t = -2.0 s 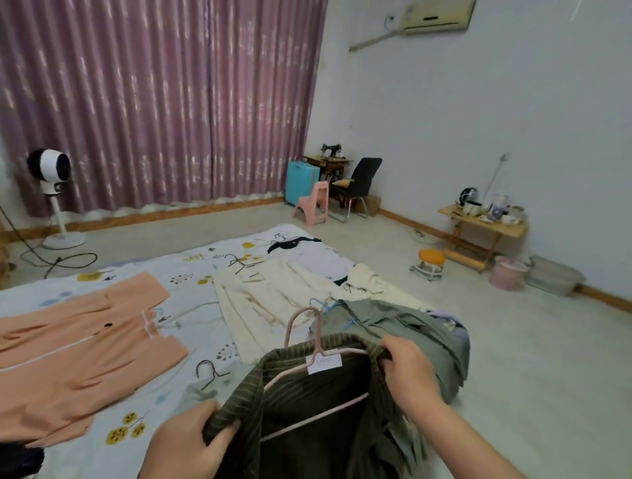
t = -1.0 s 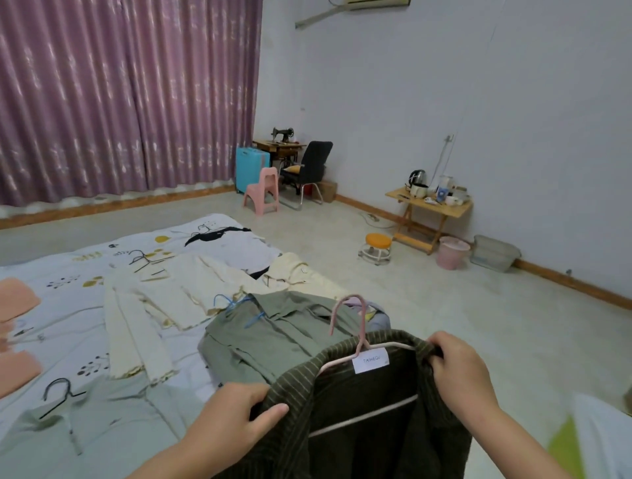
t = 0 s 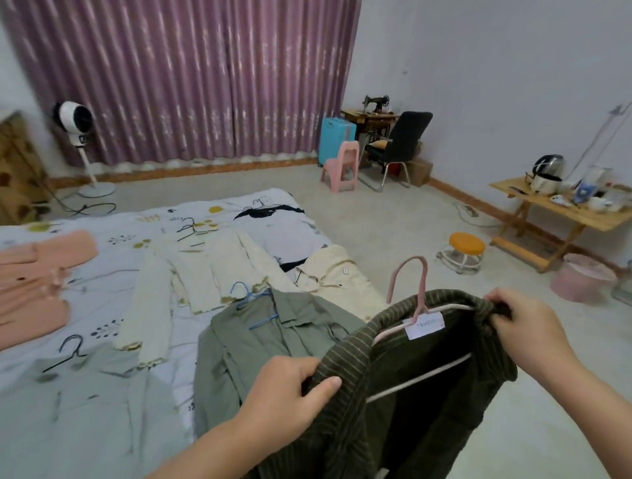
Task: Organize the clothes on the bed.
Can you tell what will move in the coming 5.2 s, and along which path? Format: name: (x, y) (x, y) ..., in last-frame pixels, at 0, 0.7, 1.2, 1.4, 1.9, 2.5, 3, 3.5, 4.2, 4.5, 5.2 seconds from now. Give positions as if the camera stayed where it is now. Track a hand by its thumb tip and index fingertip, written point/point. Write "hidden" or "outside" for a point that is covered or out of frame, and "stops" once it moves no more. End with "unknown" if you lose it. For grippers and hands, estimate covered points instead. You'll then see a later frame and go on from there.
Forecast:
dark green striped shirt on pink hanger: (405, 405) (299, 341) (306, 369) (298, 381) (300, 382) (302, 351) stops
left hand: (343, 375)/(323, 397) (230, 265)/(217, 269) (223, 294)/(222, 300) (224, 323)/(225, 314) (226, 318)/(222, 319) (204, 351)/(202, 356) (42, 467)/(42, 468) outside outside outside outside
right hand: (493, 317)/(478, 309) (303, 246)/(310, 231) (269, 311)/(283, 298) (266, 318)/(281, 304) (269, 308)/(273, 308) (270, 325)/(272, 322) (180, 376)/(185, 367) outside (45, 384)/(54, 379) (54, 374)/(69, 357) (66, 364)/(81, 358)

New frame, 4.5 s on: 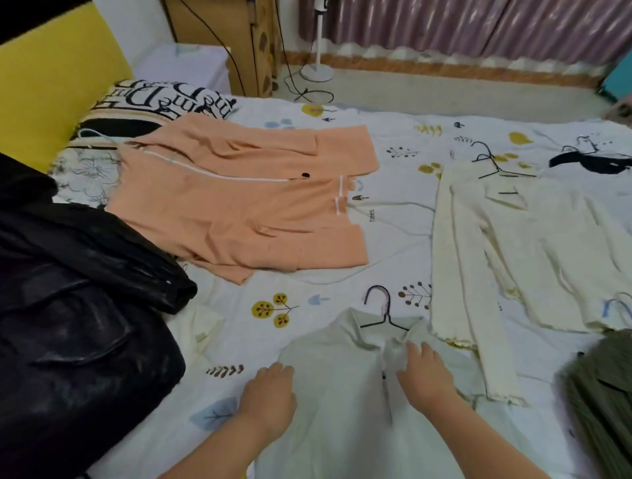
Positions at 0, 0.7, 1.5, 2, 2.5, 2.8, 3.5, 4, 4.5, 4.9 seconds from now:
pale green zip jacket on black hanger: (355, 415) (382, 417) (434, 395) outside outside outside (243, 198) (243, 202) (228, 195) (228, 195)
left hand: (291, 383)/(293, 363) (329, 384)/(318, 392) unknown
right hand: (401, 365)/(407, 340) (417, 358)/(423, 349) outside (126, 258)/(284, 114) (157, 141)/(193, 128) (334, 146)/(328, 137) (248, 235)/(262, 236) (253, 241)/(262, 239) (339, 345)/(333, 319) (408, 379)/(414, 342)

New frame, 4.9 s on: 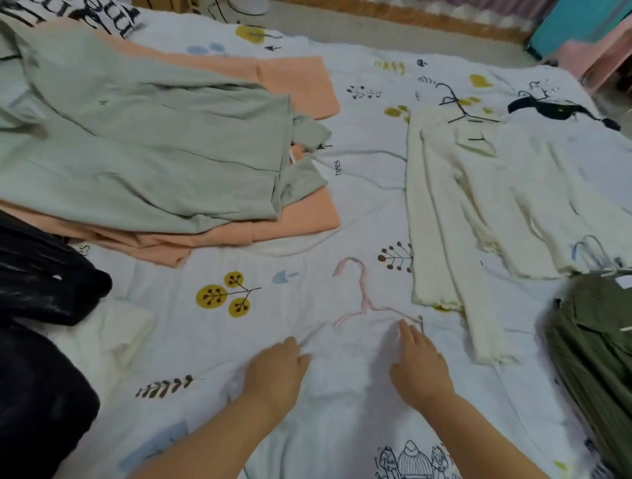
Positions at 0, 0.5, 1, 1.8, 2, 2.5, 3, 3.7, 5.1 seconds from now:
white cartoon-print T-shirt on pink hanger: (365, 420) (411, 465) hidden hidden hidden hidden hidden hidden outside
left hand: (307, 346)/(291, 349) (331, 425)/(278, 460) unknown
right hand: (403, 357)/(404, 313) (534, 406)/(512, 342) unknown

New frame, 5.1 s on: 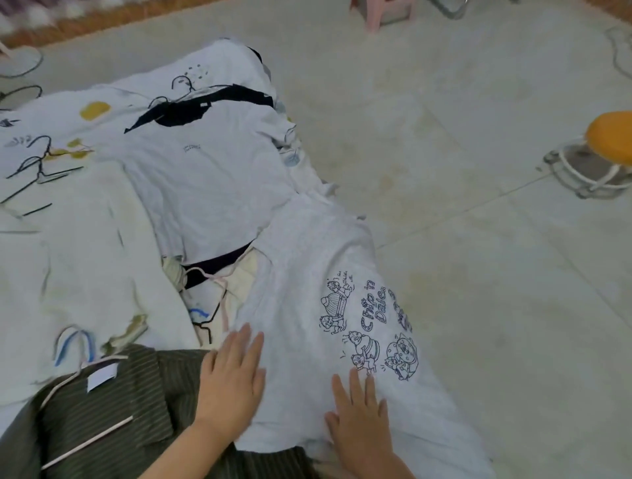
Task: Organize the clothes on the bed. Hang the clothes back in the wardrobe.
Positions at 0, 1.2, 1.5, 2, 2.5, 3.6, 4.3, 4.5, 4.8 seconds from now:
white cartoon-print T-shirt on pink hanger: (341, 341) (311, 299) (311, 299) (311, 299) hidden hidden hidden hidden hidden

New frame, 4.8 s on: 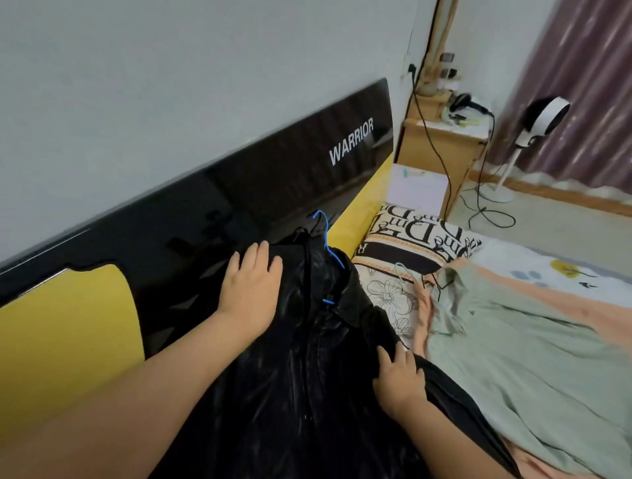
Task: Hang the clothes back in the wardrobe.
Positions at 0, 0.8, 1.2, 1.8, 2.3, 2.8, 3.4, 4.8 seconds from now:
black leather jacket on blue hanger: (311, 380) (364, 383) outside hidden hidden hidden hidden hidden
left hand: (270, 281)/(277, 246) (323, 283)/(319, 286) outside unknown
right hand: (376, 375)/(379, 342) (439, 417)/(421, 401) outside unknown

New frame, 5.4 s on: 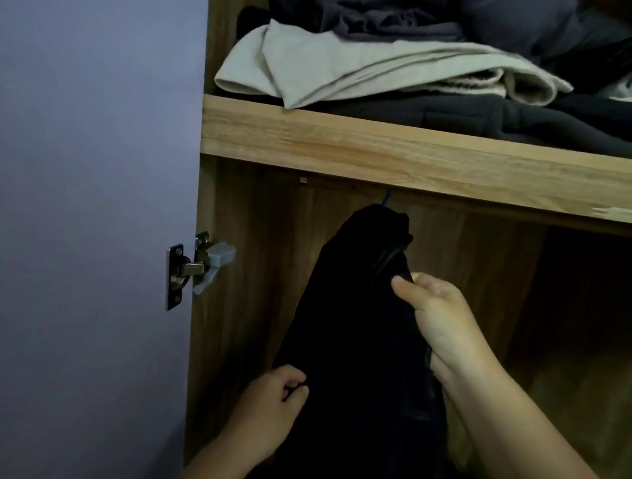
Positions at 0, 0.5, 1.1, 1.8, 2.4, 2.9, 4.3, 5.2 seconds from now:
black leather jacket on blue hanger: (355, 360) (298, 333) (321, 388) (301, 441) (301, 441) hidden hidden hidden
left hand: (303, 382)/(315, 372) (313, 355)/(299, 322) (294, 408)/(295, 396) outside outside unknown
right hand: (389, 279)/(374, 280) (300, 261)/(298, 255) (319, 311)/(311, 300) outside unknown

